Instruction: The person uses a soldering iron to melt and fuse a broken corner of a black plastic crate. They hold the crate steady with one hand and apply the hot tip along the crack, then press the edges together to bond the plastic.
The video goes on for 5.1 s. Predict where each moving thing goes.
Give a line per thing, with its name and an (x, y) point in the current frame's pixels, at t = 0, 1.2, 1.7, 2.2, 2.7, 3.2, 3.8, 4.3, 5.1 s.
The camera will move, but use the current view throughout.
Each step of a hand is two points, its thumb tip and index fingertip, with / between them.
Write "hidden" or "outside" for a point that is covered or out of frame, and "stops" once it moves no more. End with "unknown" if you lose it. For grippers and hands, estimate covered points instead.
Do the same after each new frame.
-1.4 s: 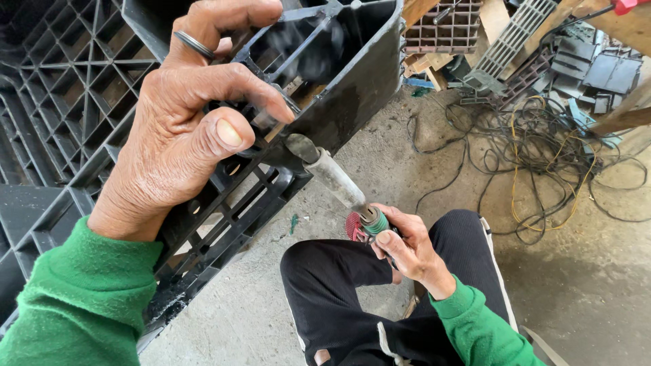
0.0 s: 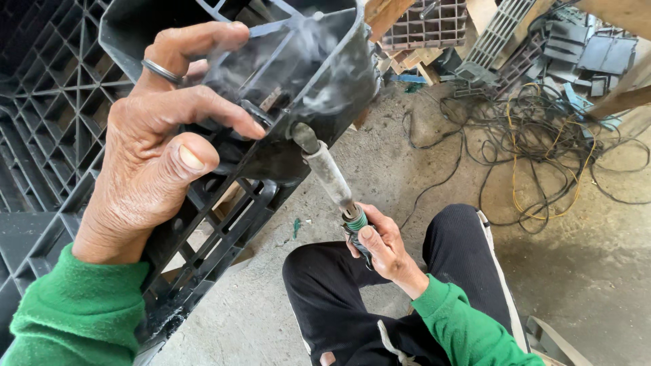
soldering iron with green handle: (344, 201) (350, 204) (349, 203) (343, 205) (360, 186) (352, 186) (493, 66) outside outside
left hand: (198, 162)/(251, 136) (181, 165)/(247, 131) (190, 158)/(248, 132) (187, 162)/(251, 132) (191, 168)/(247, 119) (153, 99)/(147, 85) (162, 177)/(156, 161) (294, 54)/(291, 11) outside
right hand: (366, 232)/(347, 208) (372, 235)/(353, 209) (362, 237)/(359, 204) (366, 239)/(350, 214) (377, 217)/(358, 199) (379, 214)/(363, 198) (533, 109)/(534, 79) (466, 20)/(478, 3) (525, 68)/(539, 37)

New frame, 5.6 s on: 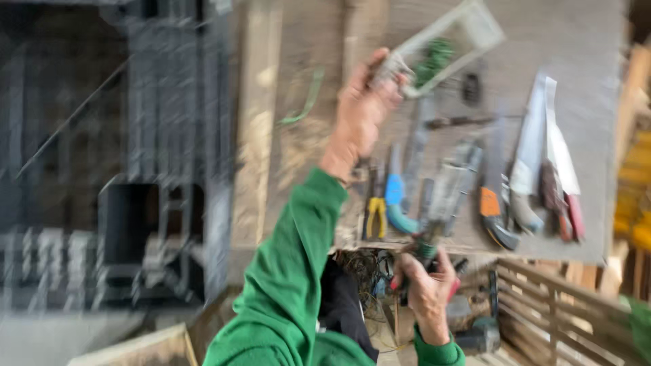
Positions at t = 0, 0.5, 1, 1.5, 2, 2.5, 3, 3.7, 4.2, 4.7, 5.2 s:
soldering iron with green handle: (437, 219) (295, 194) (119, 232) (96, 212) (61, 204) (57, 206) (137, 150) (48, 26) (49, 112) (80, 174) (63, 204)
small grey rag: (390, 70) outside (85, 350) (110, 330) (111, 308) (107, 309) (87, 314) hidden hidden hidden hidden
left hand: (389, 85)/(385, 60) (171, 339)/(154, 327) (128, 318)/(121, 308) (148, 293)/(135, 293) (145, 276)/(137, 274) (144, 273)/(140, 272) (135, 272)/(132, 271) (129, 262)/(134, 265) (134, 264)/(133, 259) (126, 272)/(123, 265) (131, 264)/(128, 262)
right hand: (407, 254)/(414, 238) (302, 236)/(300, 215) (171, 270)/(165, 245) (154, 240)/(143, 219) (126, 208)/(106, 197) (125, 209)/(99, 198) (184, 134)/(153, 131) (101, 1)/(65, 0) (50, 43)/(44, 60) (38, 115)/(42, 130) (6, 142)/(25, 169)

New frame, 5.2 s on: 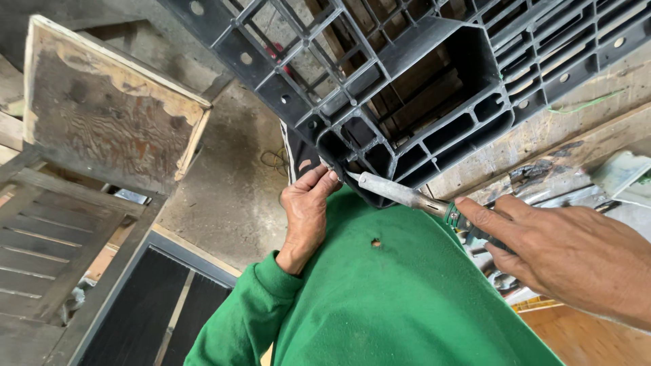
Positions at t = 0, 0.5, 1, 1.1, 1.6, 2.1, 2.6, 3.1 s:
soldering iron with green handle: (423, 203) (426, 205) (430, 209) (429, 209) (434, 220) (432, 218) (429, 218) (424, 206)
small grey rag: hidden (336, 171) (339, 164) (339, 164) (343, 165) stops
left hand: (333, 175)/(335, 162) (340, 176)/(342, 164) (345, 174)/(347, 165) (344, 174)/(347, 165) (345, 178)/(348, 167) (349, 177)/(352, 166) stops
right hand: (498, 259)/(467, 205) (509, 261)/(477, 207) (511, 274)/(479, 215) (511, 277)/(480, 216) (513, 295)/(490, 233) (506, 293)/(488, 231) (503, 297)/(479, 230) (489, 280)/(473, 217)

